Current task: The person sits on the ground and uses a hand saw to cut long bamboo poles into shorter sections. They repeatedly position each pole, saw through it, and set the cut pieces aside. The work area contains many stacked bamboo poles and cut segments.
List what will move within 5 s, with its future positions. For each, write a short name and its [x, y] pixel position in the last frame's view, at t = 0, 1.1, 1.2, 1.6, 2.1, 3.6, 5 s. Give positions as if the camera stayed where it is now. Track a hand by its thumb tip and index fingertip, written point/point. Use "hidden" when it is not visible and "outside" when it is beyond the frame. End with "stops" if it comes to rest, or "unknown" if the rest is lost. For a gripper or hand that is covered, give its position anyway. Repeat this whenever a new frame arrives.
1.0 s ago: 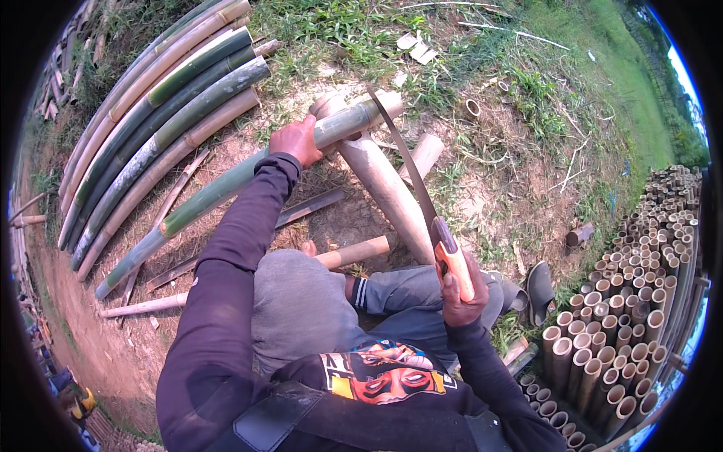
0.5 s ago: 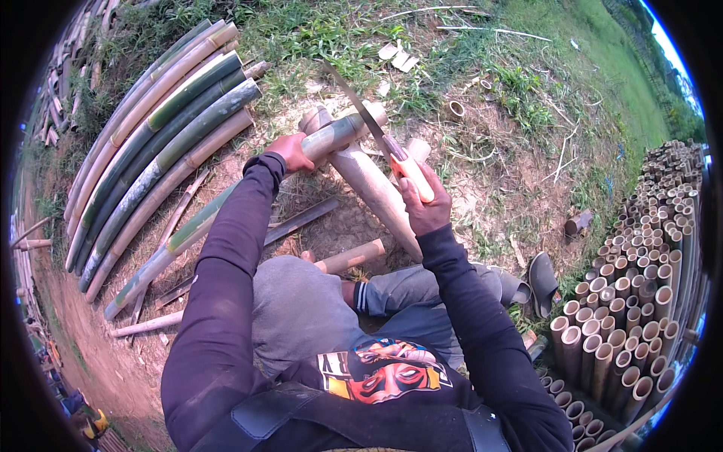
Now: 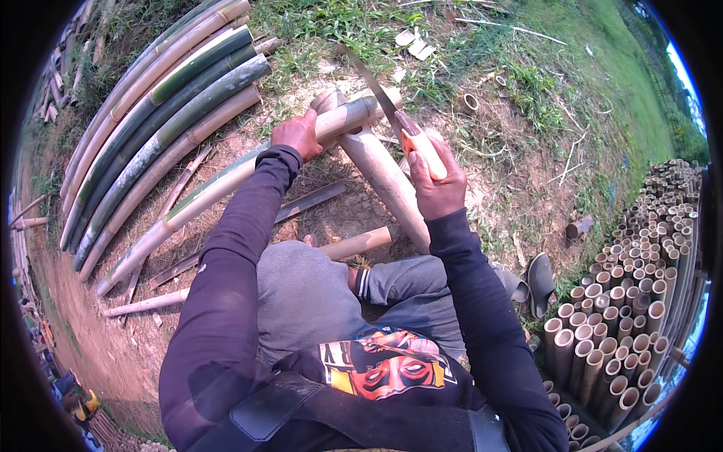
hand saw with orange handle: [395, 115] [391, 113] [418, 173] [390, 110] [393, 119] [457, 150] [457, 150]
thick green and cream bamboo pole: [232, 179] [232, 177] [234, 178] [232, 179] [233, 178] [208, 201] [153, 148]
thin tan bamboo pole: [322, 254] [322, 254] [322, 254] [322, 254] [322, 254] [322, 254] [244, 279]
left hand: [317, 147]/[308, 123] [318, 146]/[309, 122] [317, 146]/[308, 121] [318, 146]/[308, 123] [318, 147]/[309, 122] [263, 166]/[233, 152] [271, 280]/[265, 257]
right hand: [416, 161]/[424, 143] [411, 159]/[420, 141] [433, 222]/[445, 198] [408, 150]/[416, 134] [410, 167]/[421, 147] [415, 161]/[426, 145] [361, 269]/[359, 243]

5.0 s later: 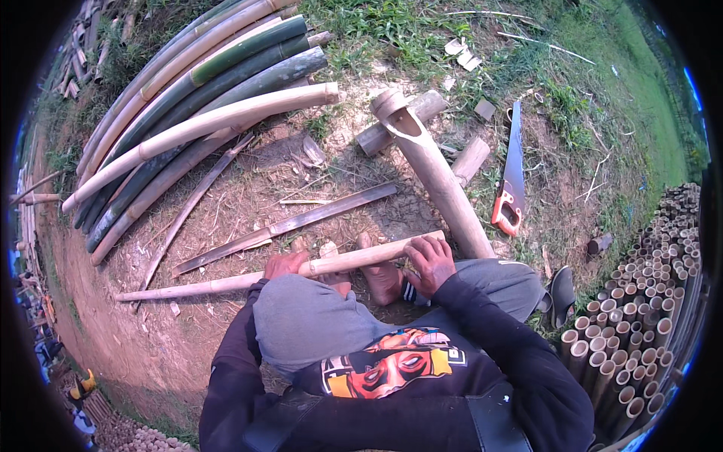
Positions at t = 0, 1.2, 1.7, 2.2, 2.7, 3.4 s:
thick green and cream bamboo pole: [192, 129] [212, 228] [189, 167] [188, 153] [187, 141] [187, 141]
thin tan bamboo pole: [282, 273] [265, 258] stops
left hand: [308, 276]/[304, 253] [209, 222]/[210, 243] [161, 181]/[166, 191] [188, 185]/[182, 168] unknown
right hand: [406, 271]/[407, 244] [358, 186]/[355, 158] [345, 124]/[335, 96] [330, 184]/[324, 168] outside [486, 219]/[501, 217]

